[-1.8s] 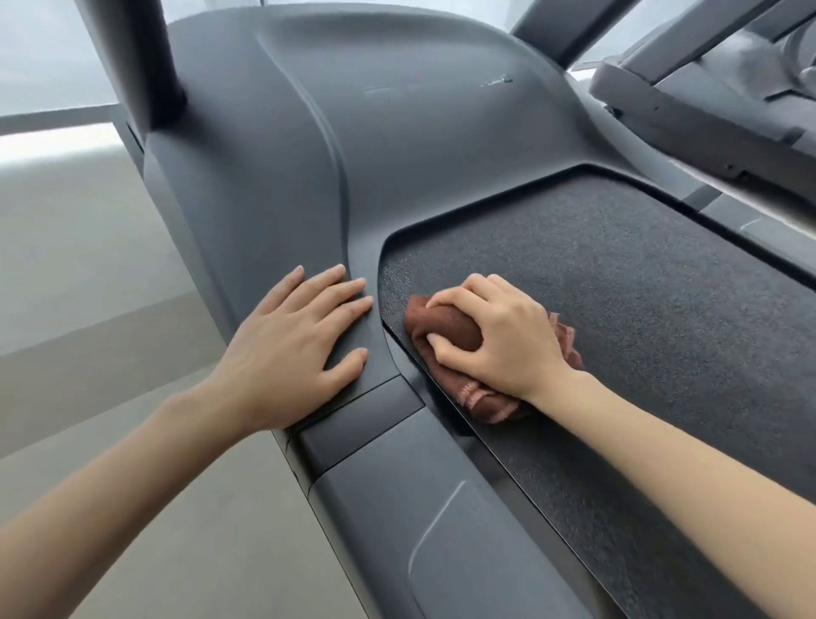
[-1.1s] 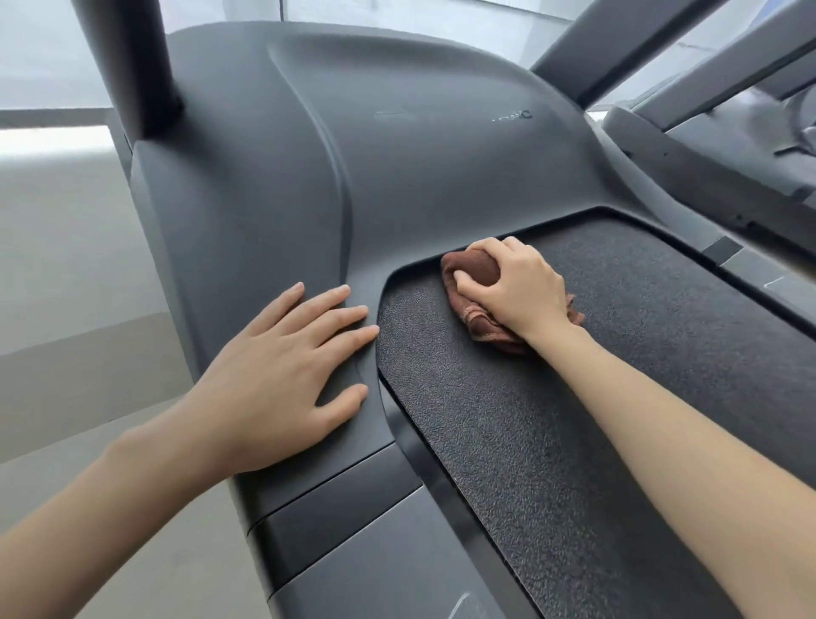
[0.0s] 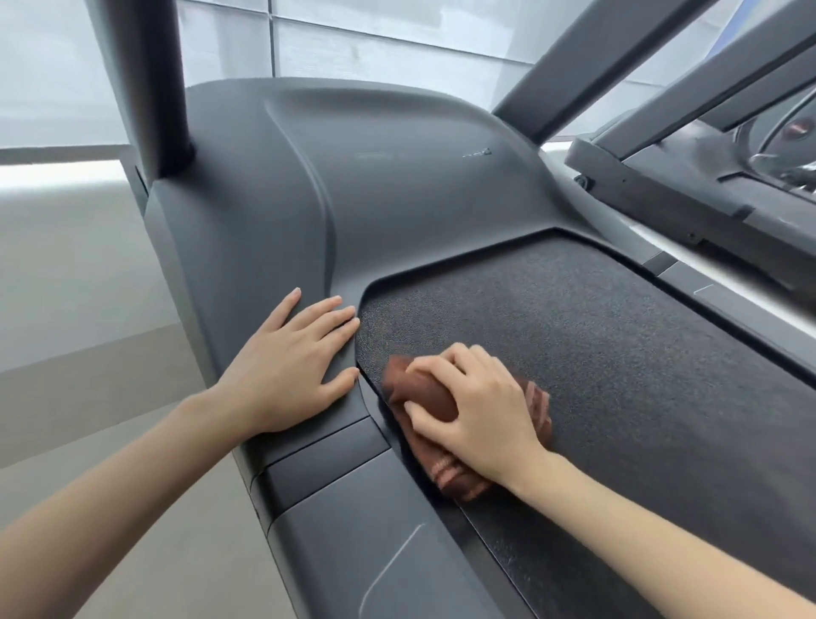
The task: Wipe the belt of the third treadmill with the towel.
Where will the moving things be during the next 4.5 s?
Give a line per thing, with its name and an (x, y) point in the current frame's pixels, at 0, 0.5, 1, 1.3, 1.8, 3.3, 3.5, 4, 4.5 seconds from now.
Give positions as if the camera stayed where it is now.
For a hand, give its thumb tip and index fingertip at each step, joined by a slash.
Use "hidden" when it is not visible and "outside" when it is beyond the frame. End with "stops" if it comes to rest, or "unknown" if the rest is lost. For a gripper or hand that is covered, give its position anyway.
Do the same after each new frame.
brown towel: (449, 421) (447, 408) (540, 327) (619, 430) outside outside outside hidden hidden
left hand: (360, 363)/(363, 307) (362, 366)/(358, 315) (384, 386)/(394, 338) (462, 420)/(467, 367) (530, 530)/(520, 461) outside outside unknown
right hand: (410, 402)/(415, 376) (405, 389)/(412, 367) (518, 297)/(537, 287) (587, 393)/(607, 376) outside/(642, 579) outside outside unknown

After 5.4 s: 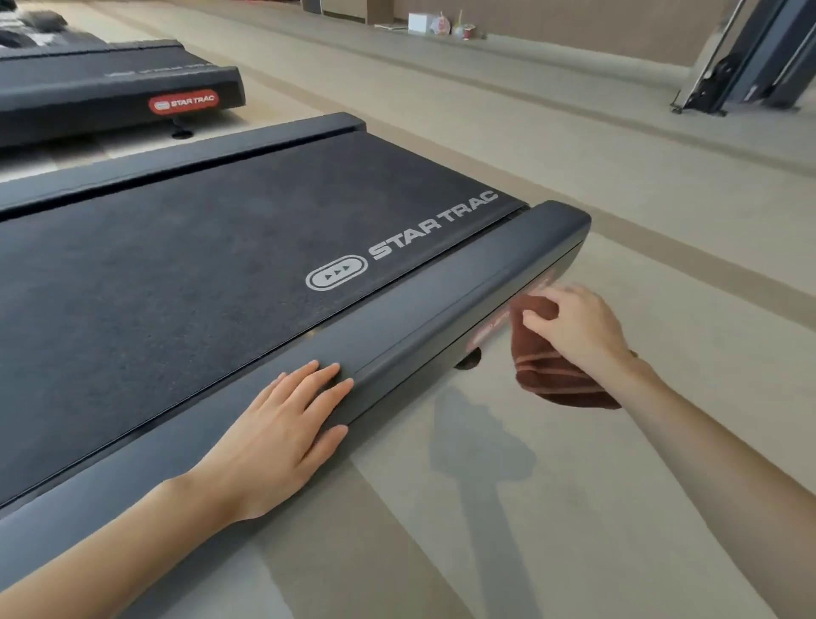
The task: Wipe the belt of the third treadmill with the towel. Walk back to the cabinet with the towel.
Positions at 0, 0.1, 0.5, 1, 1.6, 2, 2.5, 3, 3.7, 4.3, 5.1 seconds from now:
brown towel: (551, 355) (620, 374) (775, 434) outside outside hidden hidden hidden hidden hidden outside
left hand: (342, 424)/(354, 371) (409, 409)/(414, 357) (597, 364)/(585, 332) (701, 393)/(702, 354) outside unknown
right hand: (526, 309)/(530, 298) (596, 328)/(598, 315) (740, 380)/(736, 364) outside outside unknown

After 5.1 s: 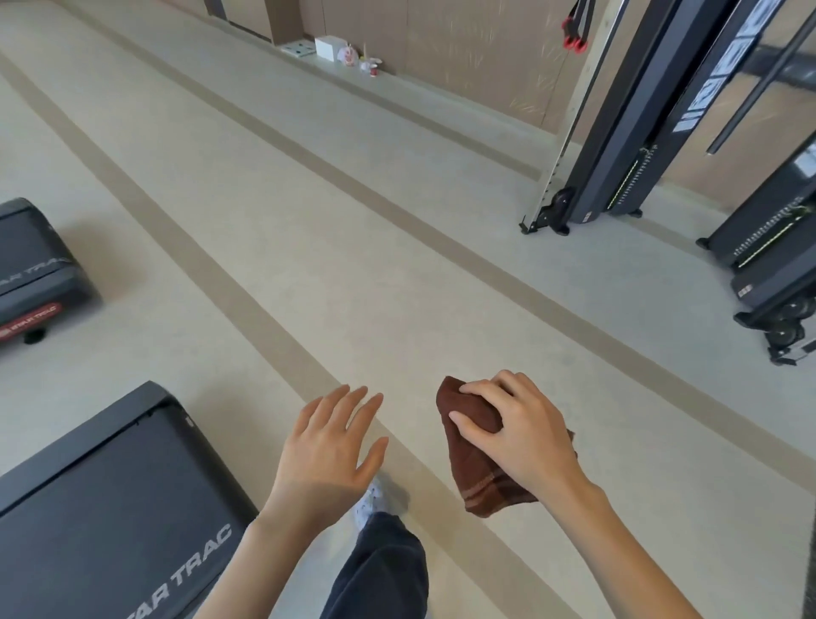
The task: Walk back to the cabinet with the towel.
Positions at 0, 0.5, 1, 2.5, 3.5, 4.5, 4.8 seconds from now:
brown towel: (487, 449) (405, 265) (395, 184) (296, 55) (253, 4) outside outside
left hand: (383, 437)/(376, 403) (329, 247)/(326, 239) (334, 207)/(329, 189) (265, 67)/(261, 61) (229, 8)/(227, 11) outside outside
right hand: (454, 415)/(461, 395) (382, 243)/(391, 234) (375, 172)/(381, 168) (284, 50)/(288, 49) (243, 0)/(246, 0) outside outside

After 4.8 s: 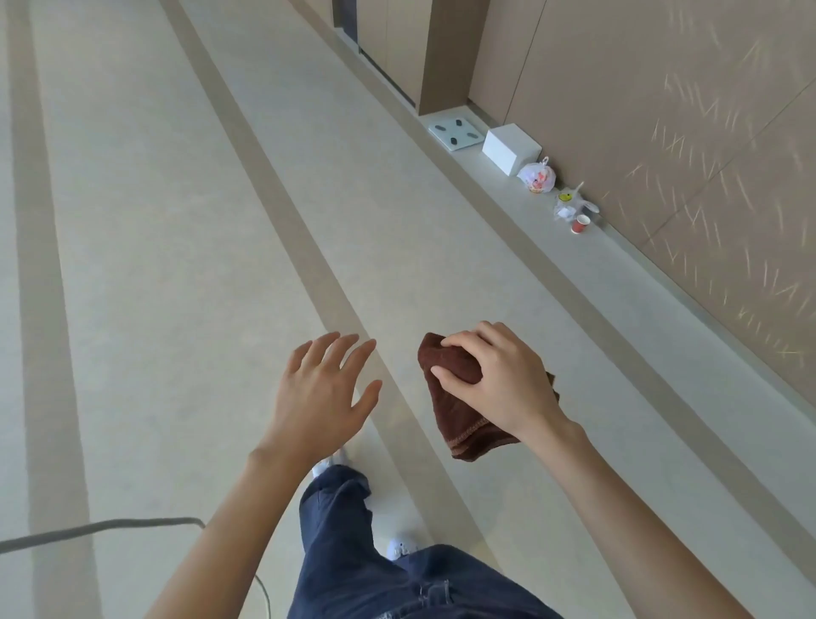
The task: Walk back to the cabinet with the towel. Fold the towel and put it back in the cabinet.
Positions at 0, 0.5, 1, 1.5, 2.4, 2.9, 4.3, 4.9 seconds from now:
brown towel: (469, 398) (354, 181) (345, 123) (353, 26) outside outside outside outside
left hand: (377, 379)/(366, 353) (292, 175)/(292, 159) (291, 117)/(290, 102) (306, 27)/(305, 15) outside outside outside outside
right hand: (438, 369)/(448, 350) (334, 157)/(346, 150) (328, 108)/(337, 105) (339, 12)/(346, 9) outside outside outside outside

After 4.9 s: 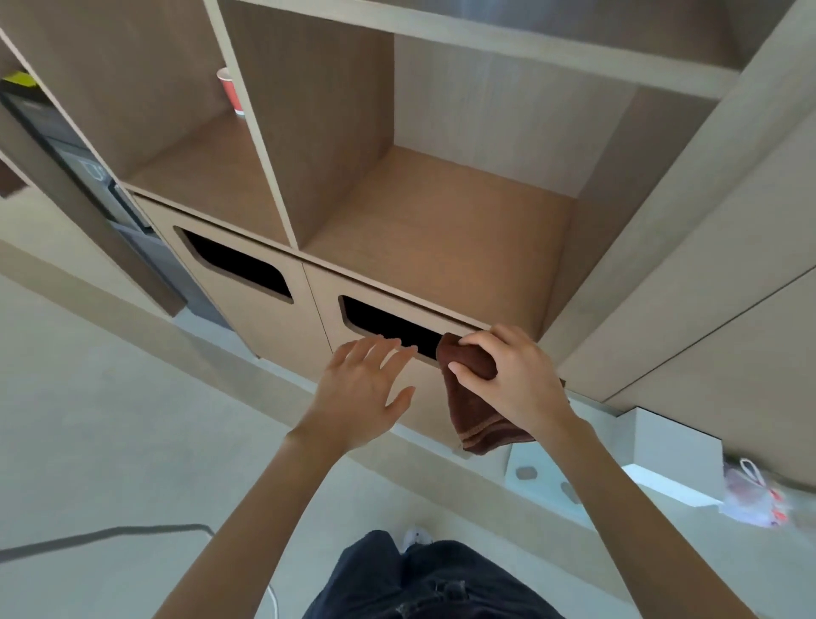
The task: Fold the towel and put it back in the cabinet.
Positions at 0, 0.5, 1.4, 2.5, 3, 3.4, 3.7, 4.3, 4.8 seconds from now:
brown towel: (485, 396) (471, 322) (461, 294) (439, 284) (437, 278) (435, 277) (429, 272) (424, 267) (422, 263)
left hand: (408, 388)/(405, 350) (410, 303)/(420, 278) (413, 289)/(426, 267) (422, 282)/(438, 269) (421, 293)/(448, 281) (423, 327)/(451, 293) (409, 303)/(442, 284) (409, 276)/(416, 270) (402, 269)/(404, 268)
right hand: (455, 365)/(464, 350) (455, 293)/(467, 285) (478, 293)/(490, 280) (464, 301)/(465, 284) (476, 313)/(479, 295) (489, 319)/(480, 311) (461, 300)/(464, 280) (472, 284)/(460, 269) (468, 296)/(463, 289)

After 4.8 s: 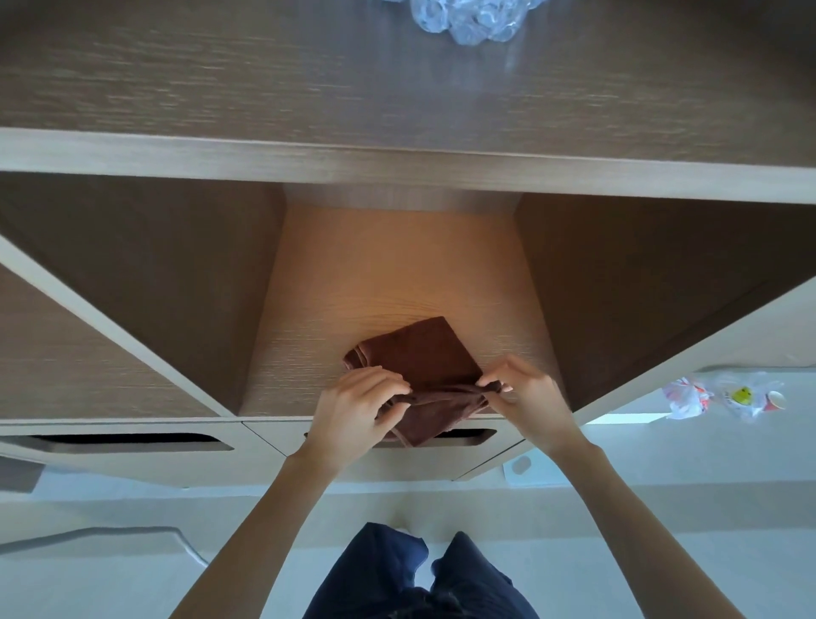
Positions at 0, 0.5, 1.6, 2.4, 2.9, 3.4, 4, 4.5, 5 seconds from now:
brown towel: (421, 378) (415, 378) (418, 382) (419, 382) (417, 380) (420, 376) (416, 376) (416, 343) (415, 345)
left hand: (405, 403)/(406, 399) (402, 425)/(401, 418) (358, 350)/(363, 344) (360, 351)/(360, 349) (355, 354)/(358, 353) (334, 356)/(334, 361) (362, 376)/(364, 366) (369, 339)/(390, 341) (383, 383)/(384, 376)
right hand: (488, 395)/(480, 390) (447, 422)/(443, 406) (449, 326)/(442, 320) (434, 325)/(440, 316) (436, 326)/(444, 303) (445, 322)/(461, 304) (466, 401)/(461, 390) (460, 387)/(451, 368) (480, 364)/(468, 357)

